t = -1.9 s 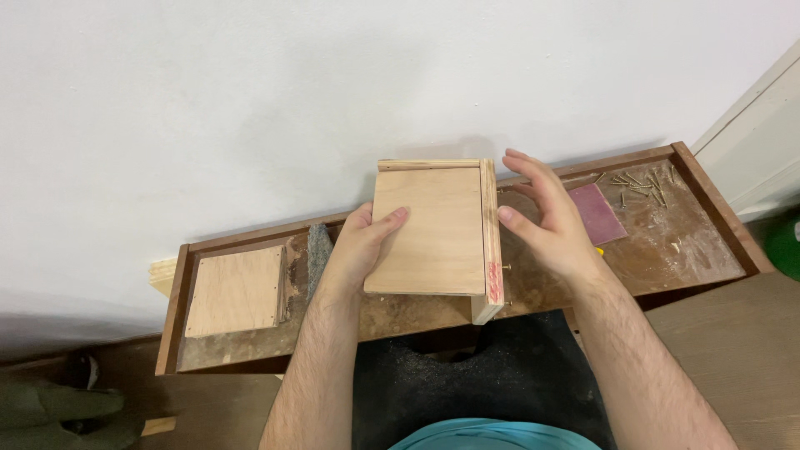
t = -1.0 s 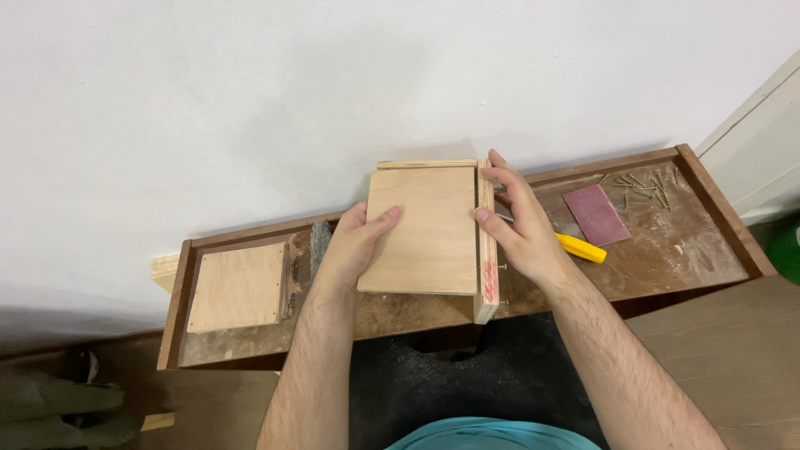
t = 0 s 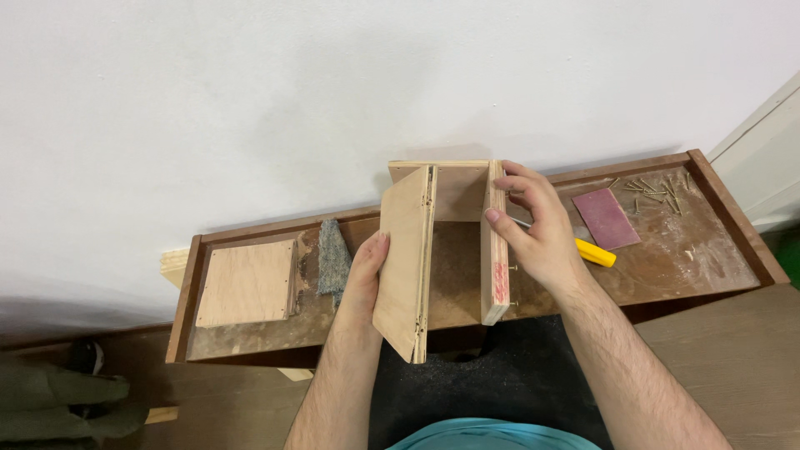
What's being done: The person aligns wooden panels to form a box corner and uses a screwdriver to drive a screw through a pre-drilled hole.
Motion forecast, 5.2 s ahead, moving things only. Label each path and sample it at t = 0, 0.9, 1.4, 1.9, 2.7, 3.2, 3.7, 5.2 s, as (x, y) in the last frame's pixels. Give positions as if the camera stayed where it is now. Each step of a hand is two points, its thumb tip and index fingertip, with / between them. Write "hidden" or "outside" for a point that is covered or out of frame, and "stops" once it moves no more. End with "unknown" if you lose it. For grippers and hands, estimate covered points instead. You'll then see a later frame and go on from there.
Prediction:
flat plywood panel: (405, 262) (409, 265) (412, 254) (428, 245) stops
left hand: (389, 236)/(408, 230) (287, 223)/(385, 218) (394, 225)/(402, 218) (408, 219)/(411, 214) (415, 218)/(416, 209) stops
right hand: (488, 211)/(497, 182) (470, 267)/(454, 266) (512, 225)/(519, 199) (508, 226)/(508, 189) stops

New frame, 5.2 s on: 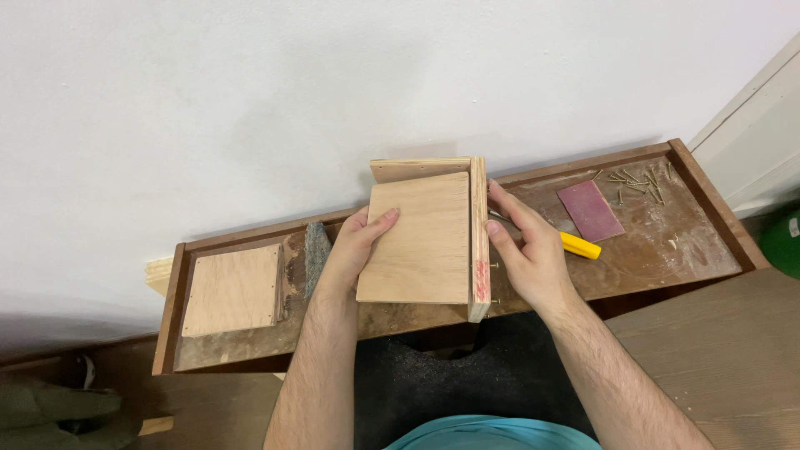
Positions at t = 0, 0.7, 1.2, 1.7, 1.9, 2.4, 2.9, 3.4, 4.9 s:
flat plywood panel: (416, 239) (413, 236) (369, 236) (393, 317) (398, 285) (406, 236) (412, 228) stops
left hand: (399, 213)/(400, 204) (393, 205)/(391, 196) (370, 257)/(328, 222) (246, 294)/(332, 233) (358, 270)/(371, 248) (389, 214)/(386, 205) (395, 207)/(391, 203) stops

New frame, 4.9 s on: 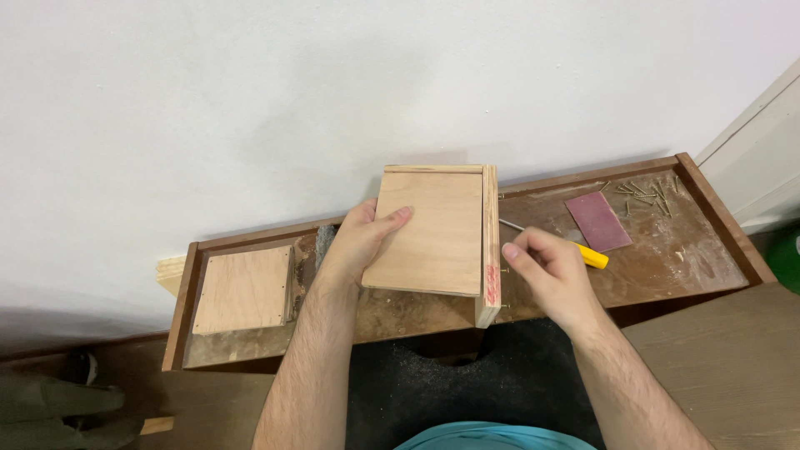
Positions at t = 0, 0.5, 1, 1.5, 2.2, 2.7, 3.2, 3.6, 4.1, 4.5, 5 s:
yellow-handled screwdriver: (579, 251) (579, 251) (579, 251) (579, 251) (555, 243) (631, 255) (609, 271) (606, 270) (599, 271) stops
right hand: (504, 247)/(509, 252) (502, 259)/(498, 276) (502, 259)/(498, 277) (500, 259)/(501, 277) (565, 264)/(576, 243) (662, 270)/(661, 240) (650, 285)/(645, 257) (647, 283)/(642, 256) (651, 284)/(653, 264) (659, 271)/(653, 253) (654, 285)/(653, 262)

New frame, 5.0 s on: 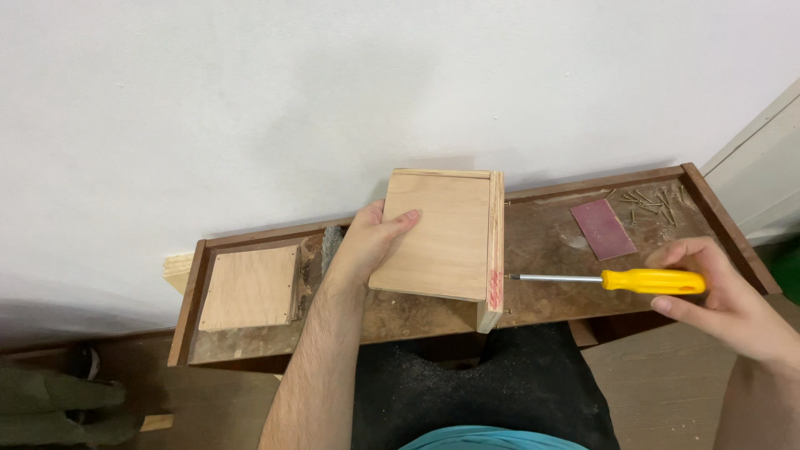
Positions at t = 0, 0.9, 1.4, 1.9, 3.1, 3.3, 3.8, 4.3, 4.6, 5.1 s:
yellow-handled screwdriver: (610, 280) (610, 281) (608, 282) (604, 279) (605, 286) (603, 289) (604, 285) (607, 293) (620, 228) (604, 218)
right hand: (662, 294)/(661, 270) (663, 295)/(660, 275) (660, 285)/(656, 280) (656, 293)/(653, 269) (630, 300)/(631, 291) (629, 283)/(650, 311) (624, 303)/(623, 286) (631, 312)/(625, 285) (633, 253)/(633, 223) (617, 240)/(617, 214)

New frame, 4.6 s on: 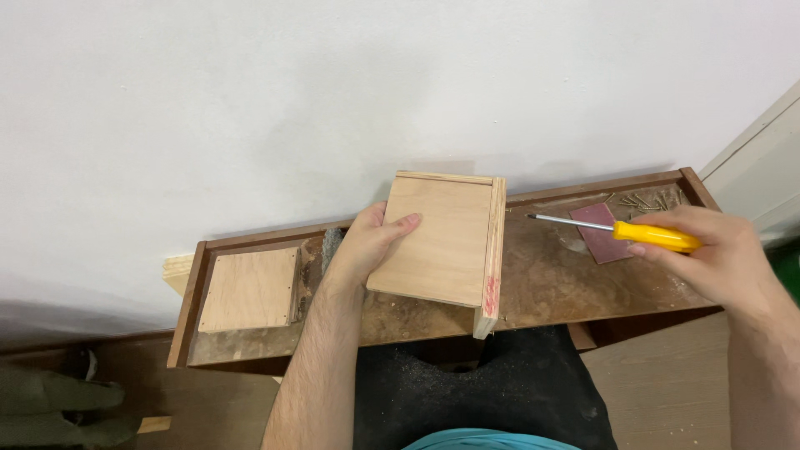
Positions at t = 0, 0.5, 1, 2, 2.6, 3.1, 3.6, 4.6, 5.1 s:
yellow-handled screwdriver: (618, 230) (602, 220) (601, 221) (598, 218) (598, 214) (598, 216) (597, 214) (594, 220) (594, 221)
right hand: (631, 254)/(631, 225) (615, 241)/(615, 216) (622, 229)/(615, 220) (629, 242)/(639, 218) (644, 222)/(646, 219) (643, 221)/(642, 223) (643, 216)/(645, 224) (634, 219)/(630, 230) (632, 217)/(628, 229)

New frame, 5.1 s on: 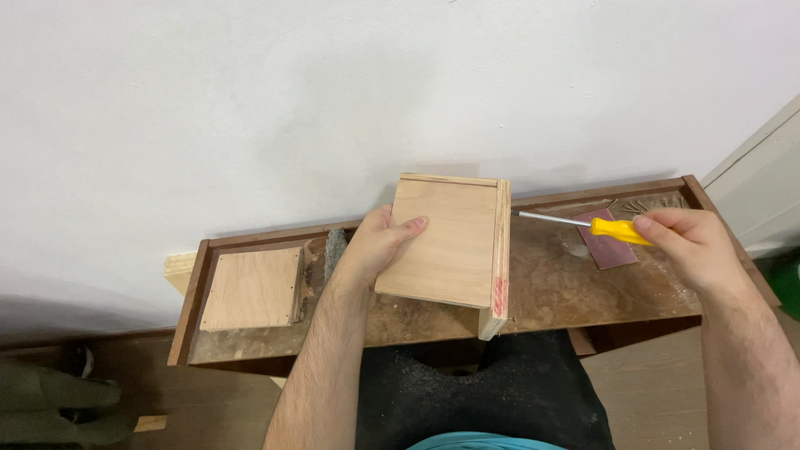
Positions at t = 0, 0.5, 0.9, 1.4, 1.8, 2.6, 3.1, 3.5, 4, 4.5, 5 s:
flat plywood panel: (440, 243) (440, 241) (440, 242) (435, 238) (440, 242) (486, 312) (464, 317) (444, 314) (433, 314) (417, 308) (414, 307)
L-shaped plywood corner assembly: (502, 243) (502, 243) (502, 243) (499, 242) (503, 260) (520, 252) (499, 261) (477, 263) (473, 263) stops
yellow-handled screwdriver: (598, 226) (598, 226) (593, 230) (625, 217) (625, 249) (574, 289) (542, 293) (541, 285) (549, 300) (556, 288) (559, 280)
left hand: (426, 219)/(430, 212) (426, 219)/(431, 211) (427, 218)/(429, 210) (418, 214)/(414, 204) (435, 221)/(426, 205) (469, 303)/(472, 299) (441, 316)/(457, 309) (420, 314)/(436, 308) (405, 312)/(431, 309) (492, 322)/(510, 277) (488, 322)/(495, 294)
right hand: (636, 223)/(631, 236) (624, 235)/(628, 223) (621, 218)/(627, 243) (634, 239)/(614, 236) (591, 264)/(590, 272) (557, 312)/(541, 298) (527, 313)/(511, 302) (521, 304)/(503, 290) (529, 320)/(513, 309) (546, 304)/(560, 289) (557, 288)/(566, 270)

